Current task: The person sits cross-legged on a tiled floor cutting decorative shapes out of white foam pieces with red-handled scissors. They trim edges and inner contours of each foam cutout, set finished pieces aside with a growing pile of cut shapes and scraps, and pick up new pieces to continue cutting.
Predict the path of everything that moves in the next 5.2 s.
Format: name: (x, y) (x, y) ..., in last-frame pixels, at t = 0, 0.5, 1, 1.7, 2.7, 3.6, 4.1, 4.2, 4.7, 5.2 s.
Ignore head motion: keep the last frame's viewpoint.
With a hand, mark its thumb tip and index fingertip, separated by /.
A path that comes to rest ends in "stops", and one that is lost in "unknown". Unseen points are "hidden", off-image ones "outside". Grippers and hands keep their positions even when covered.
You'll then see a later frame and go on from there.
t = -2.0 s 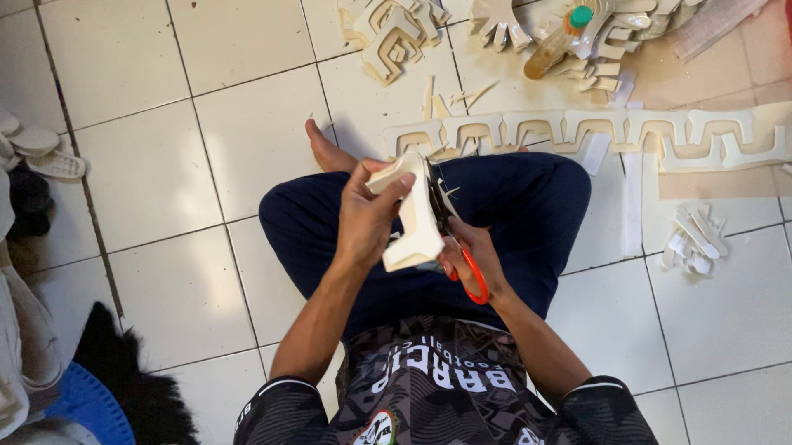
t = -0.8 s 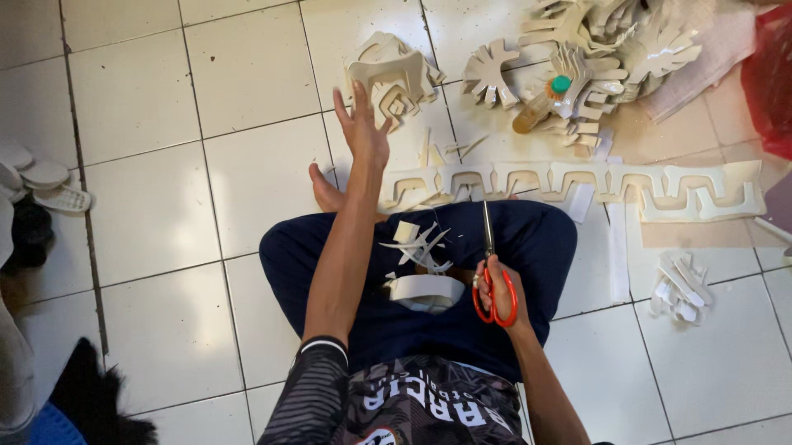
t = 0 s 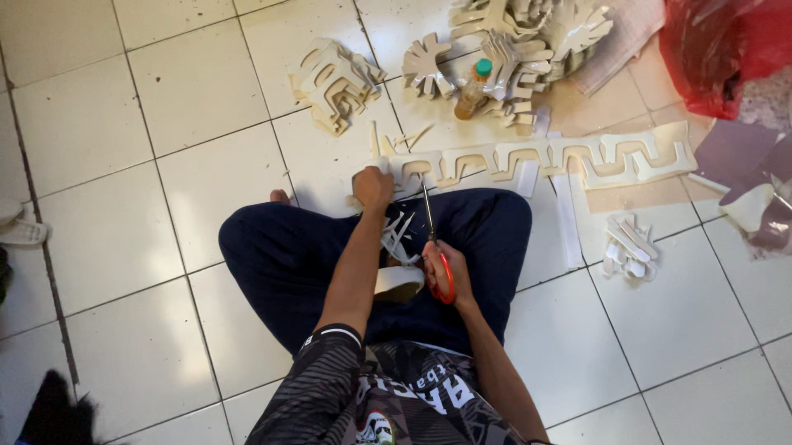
red-handled scissors: (436, 250) (410, 262) (400, 255) (402, 248) (411, 255) (416, 258) (416, 255) (415, 256) (423, 256) (451, 250)
long white foam strip of U shapes: (532, 162) (499, 161) (485, 168) (495, 165) (506, 163) stops
white U-shaped foam piece: hidden hidden hidden (346, 203) (339, 190) (364, 211) (383, 240) (380, 240) (358, 248) (331, 79)
left hand: (393, 160)/(380, 166) (359, 155)/(355, 158) (367, 193)/(360, 202) (370, 203)/(366, 205) (359, 212)/(349, 207) (377, 219)/(375, 226) (372, 209)/(372, 193) (370, 209)/(371, 191) (365, 219)/(370, 200) (340, 122)/(338, 125)
right hand: (427, 240)/(423, 255) (403, 257)/(400, 272) (391, 244)/(383, 252) (395, 238)/(396, 259) (403, 254)/(388, 251) (405, 257)/(403, 276) (406, 256)/(394, 261) (408, 254)/(395, 264) (418, 258)/(413, 272) (452, 245)/(437, 257)

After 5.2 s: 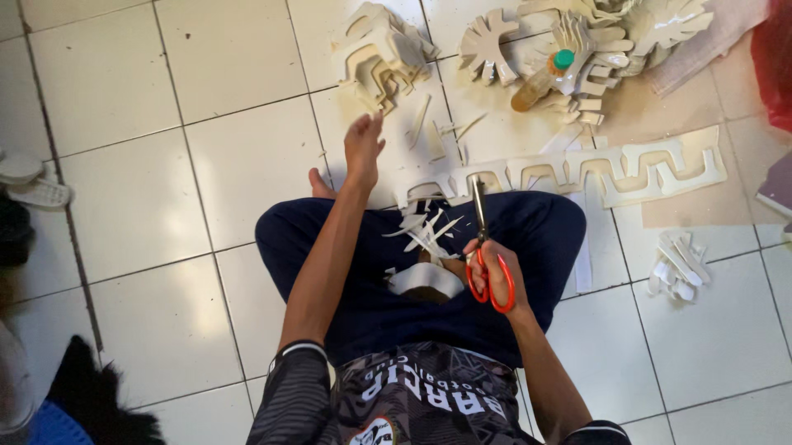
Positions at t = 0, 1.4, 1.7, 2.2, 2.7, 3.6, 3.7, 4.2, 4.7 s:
red-handled scissors: (485, 250) (585, 242) (560, 246) (565, 331) (629, 389) outside (711, 423) (596, 278) (638, 303)
long white foam strip of U shapes: (569, 173) (569, 173) (572, 173) (562, 192) (557, 203) (540, 191) (548, 189) (536, 190) (548, 193)
white backing paper strips: (583, 257) hidden hidden (555, 299) (601, 350) (726, 383) (733, 377) (715, 346) (715, 346)
bunch of small white scraps: (679, 265) (679, 265) (679, 265) (679, 265) (679, 265) (679, 265) (679, 265) (679, 265) (706, 313)
left hand: (380, 101)/(375, 103) (390, 179)/(390, 145) (492, 174)/(491, 145) (534, 197)/(527, 155) (537, 224)/(527, 222) (565, 252)/(574, 236) (577, 245)/(582, 231) (476, 183)/(481, 161) (482, 172)/(477, 154)
right hand: (488, 245)/(468, 255) (564, 229)/(569, 238) (546, 239)/(569, 232) (548, 325)/(551, 319) (603, 406)/(614, 392) (663, 408)/(688, 425) (672, 389)/(692, 406) (596, 271)/(606, 267) (646, 286)/(666, 293)

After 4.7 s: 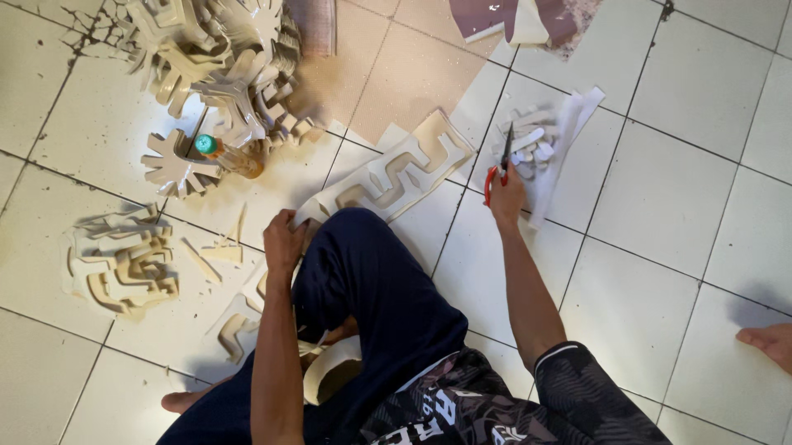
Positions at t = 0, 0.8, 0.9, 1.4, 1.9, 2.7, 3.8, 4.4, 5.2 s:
red-handled scissors: (502, 171) (390, 143) (376, 147) (387, 120) (360, 292) (340, 311) (329, 312) (328, 320) (343, 323)
long white foam strip of U shapes: (344, 200) (332, 191) (329, 194) (332, 193) (296, 217) (286, 242) (263, 261) stops
white U-shaped foam piece: hidden hidden hidden hidden hidden (248, 321) (237, 334) (227, 337) (236, 328)
left hand: (310, 212)/(293, 204) (274, 244)/(257, 239) (265, 262)/(252, 265) (258, 243)/(247, 261) (235, 281)/(237, 283) (266, 304)/(263, 308) (264, 328)/(254, 325) (253, 323)/(244, 322) (279, 330)/(265, 322)
right hand: (492, 156)/(509, 144) (376, 156)/(377, 133) (369, 162)/(363, 138) (387, 131)/(366, 110) (347, 291)/(352, 303) (327, 318)/(349, 324) (322, 318)/(331, 325) (318, 328)/(323, 332) (334, 333)/(339, 337)

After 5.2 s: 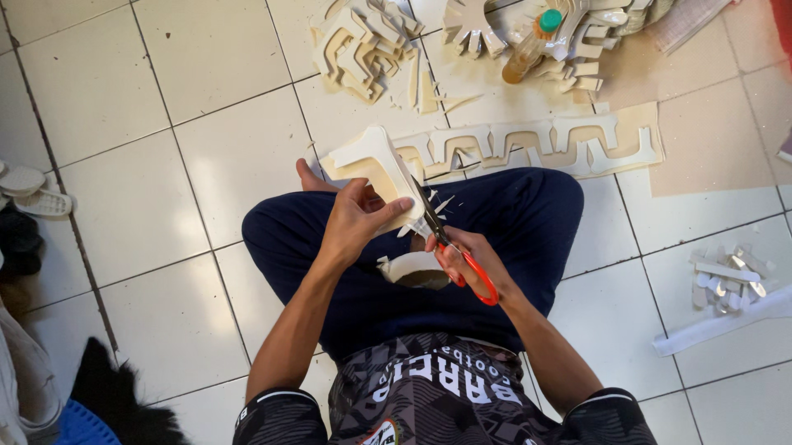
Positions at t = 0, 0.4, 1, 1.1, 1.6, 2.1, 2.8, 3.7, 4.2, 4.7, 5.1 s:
red-handled scissors: (450, 247) (448, 245) (451, 244) (452, 243) (460, 241) (484, 231) (469, 251) (435, 230) (434, 224) (440, 230) (451, 241)
long white foam strip of U shapes: (526, 146) (526, 146) (526, 146) (526, 146) (526, 146) (526, 146) (501, 132) (486, 152) (501, 146) (493, 147) (493, 147)
white U-shaped foam piece: (380, 169) (387, 181) (413, 217) (418, 221) (402, 228) (358, 42) hidden hidden hidden hidden hidden
left hand: (407, 202)/(395, 187) (411, 195)/(408, 203) (399, 180)/(399, 161) (407, 189)/(406, 172) (409, 204)/(409, 178) (366, 82)/(325, 81) (429, 122)/(422, 126) (403, 177)/(393, 180) (399, 180)/(399, 183) (398, 183)/(394, 184) (406, 205)/(395, 192)
right hand: (445, 247)/(429, 252) (439, 248)/(431, 256) (439, 245)/(433, 247) (441, 239)/(430, 237) (455, 246)/(450, 257) (480, 224)/(470, 242) (464, 247)/(452, 258) (427, 227)/(427, 249) (428, 218)/(424, 238) (432, 230)/(421, 235) (445, 242)/(426, 237)

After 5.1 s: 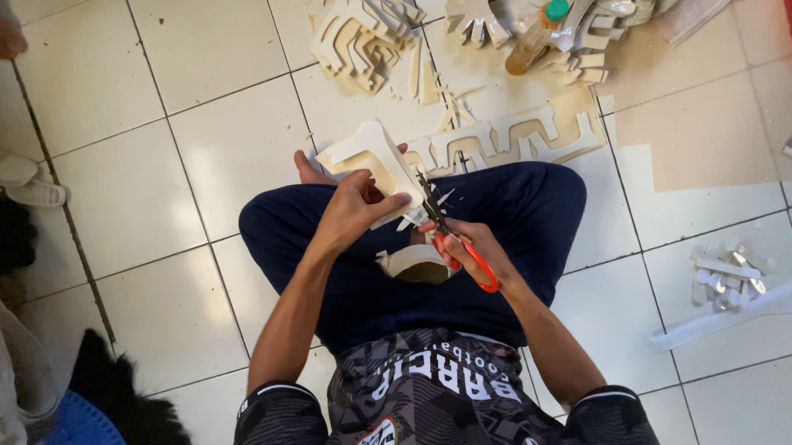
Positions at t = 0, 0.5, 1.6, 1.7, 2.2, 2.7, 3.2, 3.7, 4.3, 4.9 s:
red-handled scissors: (450, 235) (448, 241) (455, 240) (454, 237) (461, 235) (495, 229) (475, 235) (461, 238) (430, 221) (429, 218)
long white foam strip of U shapes: (501, 140) (501, 140) (501, 140) (501, 140) (501, 140) (501, 140) (497, 139) (480, 134) (454, 142) (451, 142)
white U-shaped foam piece: (374, 163) (386, 178) (419, 219) (423, 222) (404, 223) (351, 29) hidden hidden hidden hidden
left hand: (406, 198)/(394, 185) (405, 183)/(399, 193) (408, 183)/(407, 164) (416, 189)/(414, 172) (411, 199)/(414, 179) (391, 122)/(394, 122) (435, 136)/(418, 141) (407, 117)/(405, 117) (390, 148)/(390, 149) (389, 156)/(390, 158)
right hand: (445, 237)/(426, 231) (438, 242)/(428, 247) (441, 236)/(429, 236) (441, 231)/(431, 234) (454, 232)/(451, 249) (502, 219)/(475, 236) (473, 230)/(459, 242) (452, 233)/(448, 248) (431, 212)/(411, 224) (420, 211)/(423, 232)

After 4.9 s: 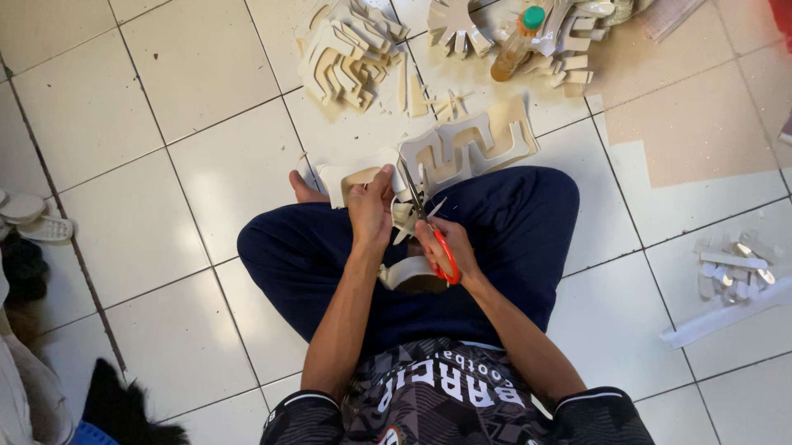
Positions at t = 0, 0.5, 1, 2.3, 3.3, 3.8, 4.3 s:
red-handled scissors: (428, 227) (432, 222) (431, 223) (441, 239) (447, 244) (451, 237) (473, 227)
long white foam strip of U shapes: (436, 155) (461, 145) (427, 149) stops
white U-shaped foam piece: hidden (366, 184) (364, 180) (369, 176) (404, 212) (403, 229) (355, 108)
left hand: (384, 168)/(386, 170) (391, 183)/(391, 181) (388, 184)/(387, 182) (389, 195)/(382, 188) (391, 190)/(382, 167) (405, 206)/(400, 177) (335, 111)/(322, 88)
right hand: (418, 221)/(423, 242) (423, 217)/(426, 240) (422, 220)/(424, 238) (436, 243)/(430, 256) (431, 244)/(423, 243) (450, 241)/(442, 251) (476, 222)/(460, 242)

